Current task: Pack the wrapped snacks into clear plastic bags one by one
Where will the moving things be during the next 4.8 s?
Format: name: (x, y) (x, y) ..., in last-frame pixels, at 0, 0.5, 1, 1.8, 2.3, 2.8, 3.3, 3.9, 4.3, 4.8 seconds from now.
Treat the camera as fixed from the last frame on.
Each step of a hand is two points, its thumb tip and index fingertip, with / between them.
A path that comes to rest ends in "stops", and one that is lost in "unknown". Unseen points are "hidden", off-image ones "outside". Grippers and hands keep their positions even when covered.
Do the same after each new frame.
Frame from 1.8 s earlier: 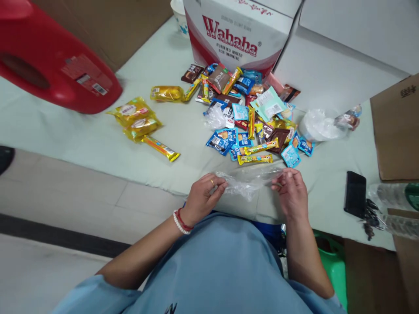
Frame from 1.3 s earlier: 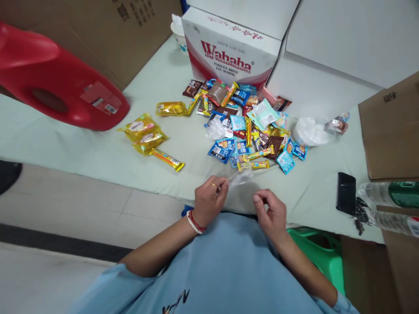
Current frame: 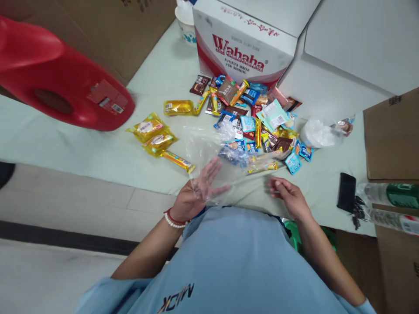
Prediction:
clear plastic bag: (219, 166) (218, 181) (222, 188) (246, 193) (265, 186) (288, 189) (262, 193) (249, 189) (342, 180) (268, 179)
left hand: (211, 189)/(201, 200) (209, 204)/(201, 208) (190, 202)/(194, 202) (247, 196)/(246, 188) (255, 183)/(247, 189) (249, 177)/(244, 187) (248, 182)/(238, 186) (221, 168)/(217, 172) (243, 171)/(235, 165) (250, 178)/(241, 169)
right hand: (275, 181)/(270, 179) (243, 183)/(238, 181) (253, 185)/(255, 185) (262, 178)/(259, 178) (259, 177)/(255, 179) (268, 180)/(264, 181) (269, 179)/(264, 177) (282, 172)/(280, 172) (347, 192)/(350, 187) (241, 188)/(233, 180)

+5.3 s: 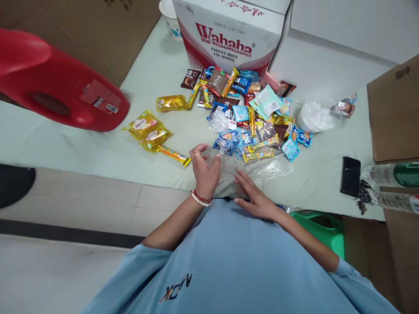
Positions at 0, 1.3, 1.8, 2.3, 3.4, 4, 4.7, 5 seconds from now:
clear plastic bag: (252, 168) (241, 175) (241, 175) (241, 175) (241, 175) (241, 175) (243, 173) (249, 167)
dark brown snack packet: (280, 133) (290, 126) (238, 173) (241, 167) (241, 167) hidden hidden hidden
dark brown snack packet: (266, 130) (266, 130) (266, 130) (267, 128) (259, 168) (244, 169) (247, 170) (247, 170)
left hand: (220, 155)/(212, 149) (231, 177)/(230, 159) (228, 176)/(228, 159) unknown
right hand: (234, 202)/(232, 175) (291, 124)/(295, 121) (239, 176)/(234, 165) (265, 133)/(267, 124) (264, 164)/(260, 161) (247, 175)/(242, 167) (268, 192)/(262, 190) (270, 176)/(267, 178)

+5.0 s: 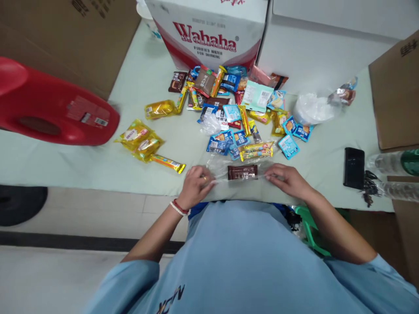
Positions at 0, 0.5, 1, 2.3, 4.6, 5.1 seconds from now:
clear plastic bag: (240, 172) (239, 169) (242, 170) (255, 170) (345, 102) (350, 106)
dark brown snack packet: (242, 172) (242, 172) (242, 172) (252, 172) (344, 102) (350, 106)
left hand: (215, 182)/(215, 181) (210, 167)/(207, 159) (221, 171)/(229, 167) (242, 174)/(248, 171) (231, 206)/(237, 203) (220, 227)/(221, 221)
right hand: (266, 177)/(264, 178) (254, 150)/(254, 141) (241, 153)/(240, 153) (267, 170)/(267, 167) (359, 105)/(369, 94) (310, 110)/(310, 99)

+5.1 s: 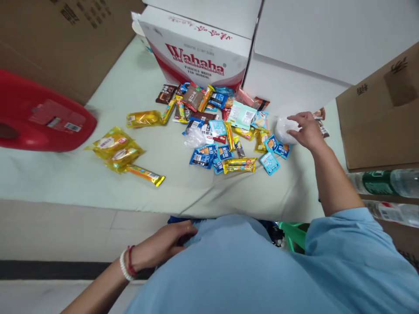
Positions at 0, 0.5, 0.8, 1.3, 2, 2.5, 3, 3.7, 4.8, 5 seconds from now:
clear plastic bag: hidden (299, 126) (303, 123) (230, 179) (215, 183) (220, 187) (224, 189) (229, 189) (216, 192) (224, 191)
left hand: (195, 249)/(197, 241) (194, 242)/(194, 250) (179, 241)/(181, 252) (212, 181)/(215, 182) (200, 173)/(196, 175) (218, 183)/(217, 183) (218, 186)/(214, 186) (176, 191)/(174, 193) (199, 184)/(190, 166) (202, 186)/(197, 166)
right hand: (288, 131)/(288, 122) (304, 115)/(304, 115) (310, 118)/(316, 117) (239, 170)/(241, 170) (237, 197)/(234, 199) (221, 188)/(220, 189) (230, 191)/(228, 189) (259, 187)/(258, 182) (229, 188)/(233, 187) (236, 183)/(239, 184)

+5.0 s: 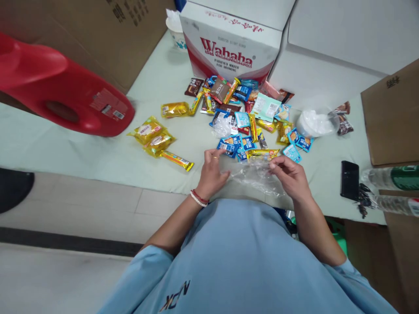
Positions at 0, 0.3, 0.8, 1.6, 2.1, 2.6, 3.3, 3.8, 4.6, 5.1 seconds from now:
clear plastic bag: (254, 175) (253, 182) (245, 171) (244, 164) (247, 171) (241, 181) stops
dark blue snack packet: (227, 147) (227, 147) (227, 147) (227, 147) (227, 147) (227, 147) (227, 147) (227, 147) (234, 148) (250, 149)
left hand: (230, 171)/(226, 152) (230, 165)/(224, 165) (225, 155)/(220, 164) (228, 175)/(229, 166) (215, 184)/(221, 185) (221, 187)/(216, 191) (225, 198)/(225, 177) (226, 200)/(225, 173) (225, 200)/(226, 173) (223, 199)/(224, 168)
right hand: (269, 166)/(269, 168) (278, 167)/(276, 170) (291, 152)/(283, 151) (270, 175)/(271, 176) (283, 185)/(282, 186) (285, 172)/(281, 171) (230, 142)/(231, 141) (243, 136)/(241, 138) (232, 139)/(238, 141) (247, 142)/(245, 134)

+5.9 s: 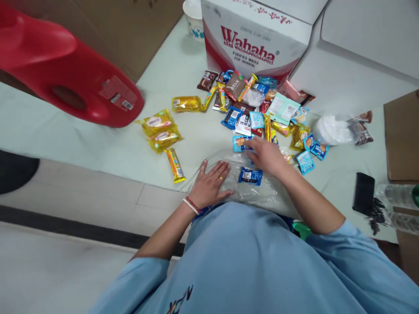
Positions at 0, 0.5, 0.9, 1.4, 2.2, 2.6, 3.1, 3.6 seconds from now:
clear plastic bag: (249, 185) (249, 185) (249, 185) (249, 185) (243, 174) (240, 172) (252, 171) (252, 175)
dark blue snack packet: (232, 118) (246, 123) (247, 173) (248, 178) (250, 179) stops
left hand: (233, 191)/(233, 167) (233, 198)/(231, 166) (231, 198)/(231, 166) (224, 195)/(229, 172) (220, 176)/(219, 178) (227, 207)/(240, 206) (249, 186)/(258, 180) (248, 187)/(255, 179)
right hand: (247, 151)/(242, 145) (243, 137)/(241, 123) (250, 184)/(245, 169) (251, 190)/(246, 170) (271, 178)/(269, 181) (266, 175)/(267, 180) (271, 152)/(271, 149) (255, 152)/(253, 154)

